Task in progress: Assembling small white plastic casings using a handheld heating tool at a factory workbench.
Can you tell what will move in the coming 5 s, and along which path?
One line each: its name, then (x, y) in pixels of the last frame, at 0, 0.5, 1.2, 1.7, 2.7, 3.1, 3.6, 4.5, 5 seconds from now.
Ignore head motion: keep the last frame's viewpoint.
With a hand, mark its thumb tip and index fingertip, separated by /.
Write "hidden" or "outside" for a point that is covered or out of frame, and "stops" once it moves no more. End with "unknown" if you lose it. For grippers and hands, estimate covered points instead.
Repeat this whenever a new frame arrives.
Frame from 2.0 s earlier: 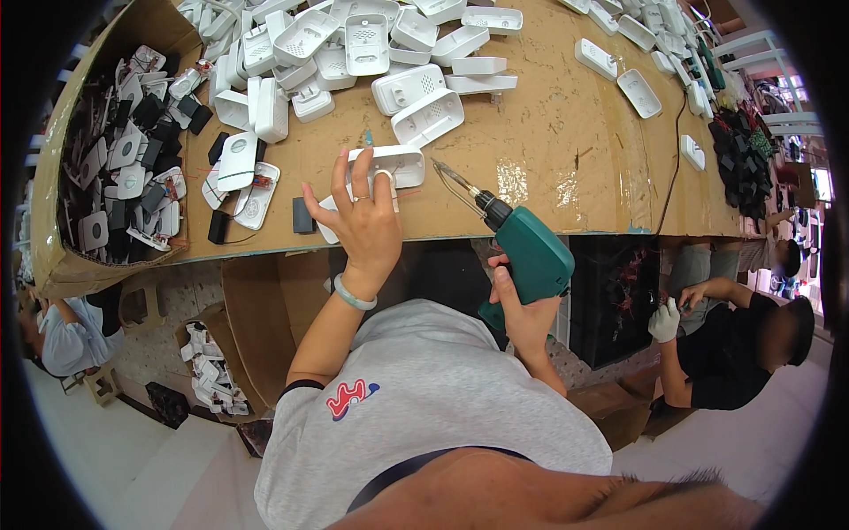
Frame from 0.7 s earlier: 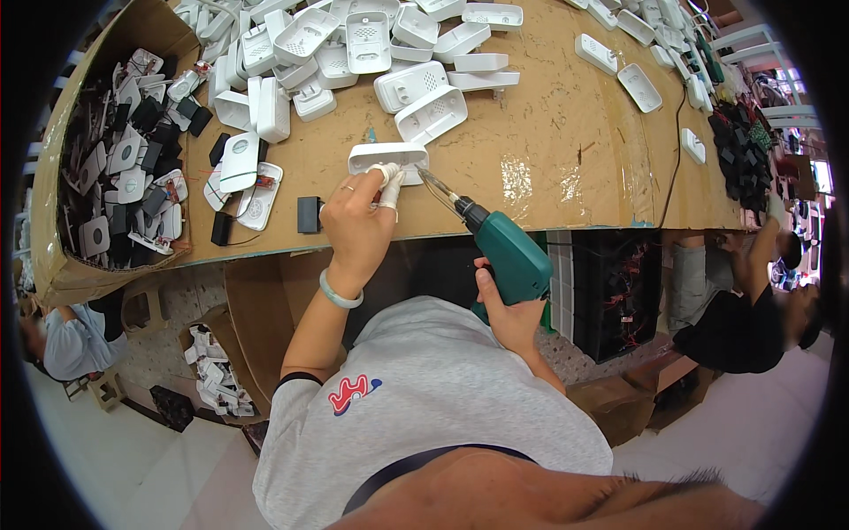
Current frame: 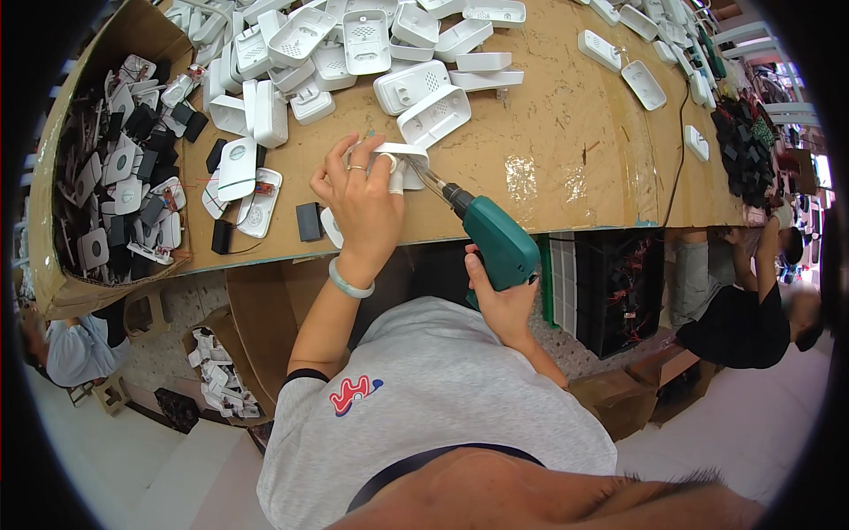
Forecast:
green soldering gun: (497, 240) (492, 237) (493, 236) (493, 235) (551, 258) (557, 256) (554, 240) (599, 239) (596, 232)
white plastic casing: (398, 163) (399, 163) (401, 164) (400, 163) (400, 162) (385, 171) (279, 296) hidden hidden
white lid with wired circuit and black module: (330, 228) (330, 228) (330, 228) (330, 228) (330, 228) (319, 235) (316, 295) hidden hidden
white plastic casing: (434, 117) (434, 117) (434, 117) (434, 117) (434, 117) (434, 117) (434, 117) (434, 117) (404, 167)
left hand: (384, 180)/(388, 167) (381, 180)/(388, 167) (381, 179)/(389, 165) (381, 178)/(389, 165) (387, 175)/(387, 163) (375, 192)/(369, 183) (286, 300)/(276, 287) (380, 222)/(352, 196) (371, 188)/(368, 158)
right hand: (469, 256)/(475, 240) (466, 254)/(472, 249) (467, 252)/(475, 252) (467, 253)/(475, 253) (516, 273)/(523, 254) (518, 271)/(524, 252) (519, 257)/(521, 242) (556, 248)/(563, 234) (563, 241)/(564, 230)

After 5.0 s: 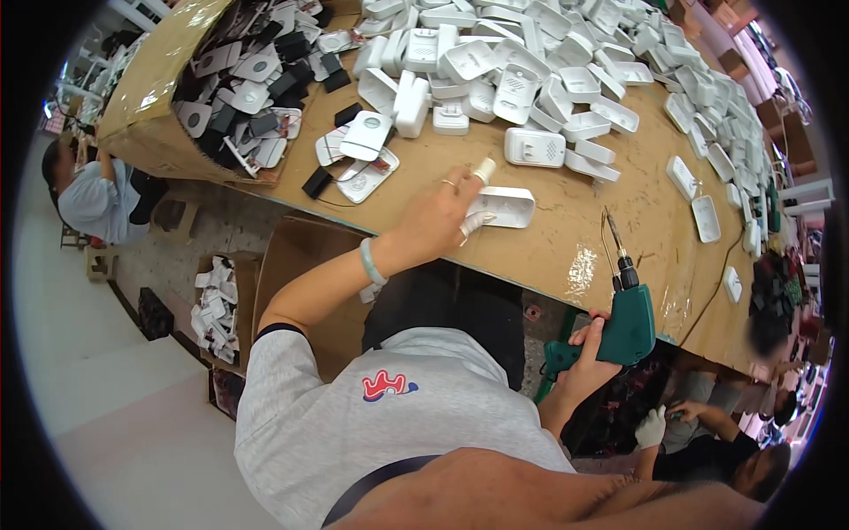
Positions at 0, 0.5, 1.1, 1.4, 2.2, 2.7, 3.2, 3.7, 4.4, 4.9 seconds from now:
green soldering gun: (627, 319) (618, 306) (610, 318) (593, 319) (549, 293) (548, 291) (548, 291) (548, 291) (574, 314) (584, 320)
white lid with wired circuit and black module: (366, 135) (367, 134) (447, 200) (452, 211) (453, 202) stops
left hand: (465, 212)/(476, 185) (343, 125)/(344, 121) (432, 190)/(440, 177) (457, 219)/(456, 214) (474, 225)/(476, 211) (477, 223)/(475, 212) (474, 226)/(474, 213) (477, 223)/(476, 212) (475, 226)/(476, 211) (430, 231)/(401, 206)
right hand: (599, 318)/(603, 310) (586, 306)/(594, 295) (575, 320)/(587, 307) (557, 324)/(570, 309) (525, 304)/(529, 294) (522, 300)/(527, 292) (522, 301)/(527, 300) (524, 300)/(527, 297) (545, 319)/(549, 310) (553, 327)/(564, 311)

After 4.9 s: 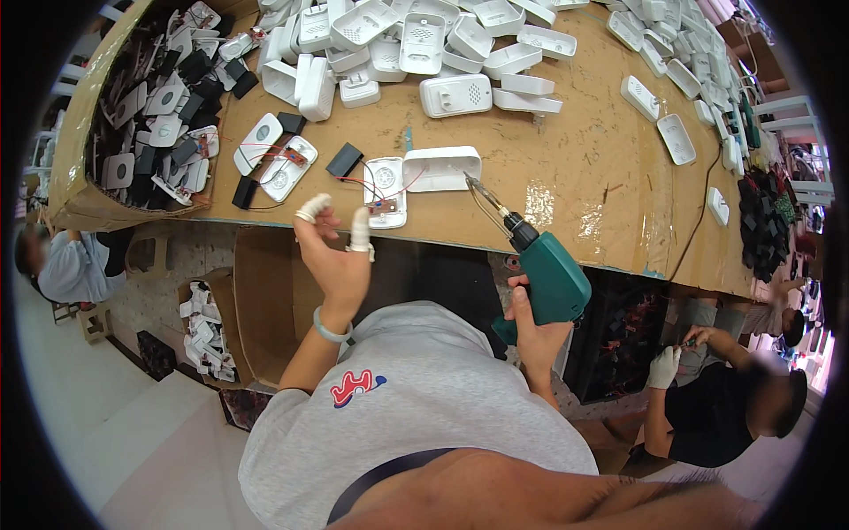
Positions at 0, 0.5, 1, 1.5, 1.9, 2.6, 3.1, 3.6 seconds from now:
green soldering gun: (550, 273) (538, 268) (521, 253) (504, 241) (504, 240) (502, 241) (504, 240) (545, 266)
white lid with wired circuit and black module: (385, 192) (387, 187) (387, 183) (392, 173) stops
left hand: (361, 212)/(324, 194) (393, 180)/(390, 168) (407, 188)/(405, 175) (414, 179)/(410, 170) stops
right hand: (515, 286)/(526, 266) (506, 281)/(513, 264) (492, 267)/(495, 254) (477, 255)/(480, 247) (477, 256)/(482, 255) (475, 256)/(481, 255) (478, 256)/(482, 248) (513, 278)/(517, 264)

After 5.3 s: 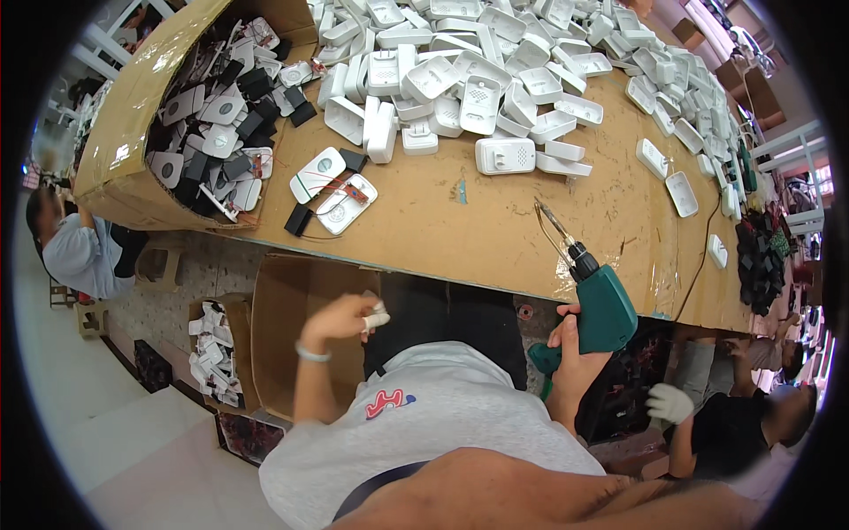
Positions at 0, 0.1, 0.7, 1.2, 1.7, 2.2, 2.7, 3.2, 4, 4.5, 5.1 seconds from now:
green soldering gun: (602, 305) (596, 297) (609, 306) (603, 310) (605, 310) (592, 300) (564, 319) (539, 324) (524, 312) stops
white lid with wired circuit and black module: (346, 204) (346, 204) (346, 204) (346, 204) (346, 204) (337, 226) (395, 262) stops
white plastic casing: hidden hidden (448, 155) (467, 209) (459, 233) stops
white plastic casing: hidden hidden (421, 158) (445, 189) stops
left hand: (376, 318)/(372, 315) (378, 254)/(366, 241) (425, 211)/(436, 199) (434, 243)/(441, 232) (432, 267)/(438, 259) (321, 201)/(292, 203) (393, 236)/(397, 225) (451, 249)/(449, 241) stops
right hand: (565, 316)/(574, 301) (560, 311)/(570, 295) (573, 315)/(581, 301) (567, 319)/(578, 303) (571, 319)/(580, 302) (556, 312)/(562, 296) (529, 331)/(538, 314) (512, 334)/(516, 323) (498, 324)/(503, 316) stops

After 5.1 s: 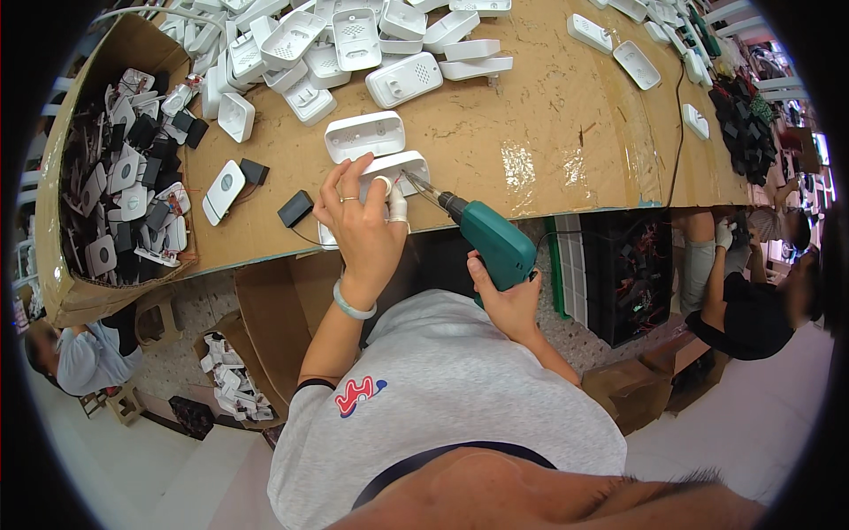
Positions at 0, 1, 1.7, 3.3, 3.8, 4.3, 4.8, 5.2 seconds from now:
green soldering gun: (496, 242) (509, 245) (495, 236) (495, 227) (489, 217) (490, 218) (492, 216) (500, 216)
white plastic casing: (395, 176) (396, 176) (395, 174) (393, 157) stops
left hand: (392, 198)/(387, 191) (392, 197)/(388, 191) (392, 200)/(386, 191) (384, 180)/(386, 167) stops
right hand: (472, 259)/(474, 251) (482, 264)/(484, 254) (470, 258)/(473, 250) (473, 247)/(474, 239) (465, 239)/(467, 232) (467, 238)/(468, 241) (468, 235)/(469, 238) (473, 237)/(475, 234)

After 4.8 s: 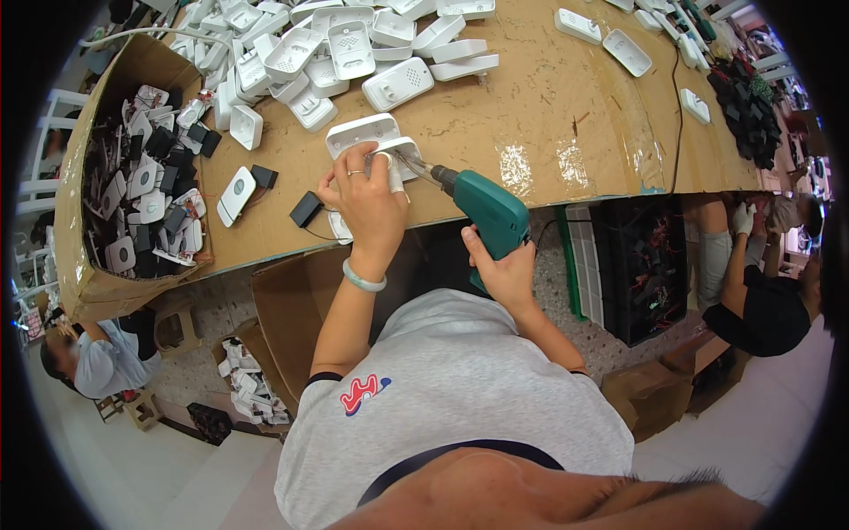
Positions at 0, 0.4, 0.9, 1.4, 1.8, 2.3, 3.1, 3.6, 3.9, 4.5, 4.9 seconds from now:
green soldering gun: (490, 209) (497, 209) (516, 223) (562, 227) (558, 218) (554, 211) (574, 195) (575, 206) (565, 202) (540, 216) (519, 222)
white lid with wired circuit and black module: (340, 227) (340, 227) (340, 227) (360, 262) (350, 318) (360, 286) (350, 306) (350, 306) (350, 306) hidden hidden
white lid with wired circuit and black module: (236, 196) (236, 196) (236, 196) (236, 196) (236, 196) (236, 196) (236, 196) (286, 188) (282, 192) (336, 232) (391, 212)
white plastic casing: (395, 159) (395, 159) (394, 159) (350, 230) (330, 304) (338, 280) (344, 286) (344, 286) (344, 286) hidden hidden
white plastic casing: (361, 134) (361, 134) (361, 134) (361, 134) (361, 134) (361, 134) (361, 134) (361, 134) (361, 134) (361, 134) (385, 155)
left hand: (386, 185)/(386, 163) (386, 181)/(386, 162) (386, 178)/(384, 162) (352, 237)/(336, 221) (322, 307)/(328, 300) (343, 271)/(336, 274) (268, 183)/(220, 180) (290, 189)/(278, 190) (296, 206)/(274, 182) (332, 213)/(330, 203) (387, 193)/(379, 189)
right hand: (466, 229)/(469, 233) (472, 230)/(474, 228) (488, 245)/(489, 230) (524, 248)/(526, 233) (520, 239)/(525, 220) (519, 231)/(522, 215) (538, 213)/(539, 207) (540, 221)/(540, 213) (530, 220)/(531, 208) (508, 240)/(510, 220) (494, 243)/(496, 227)

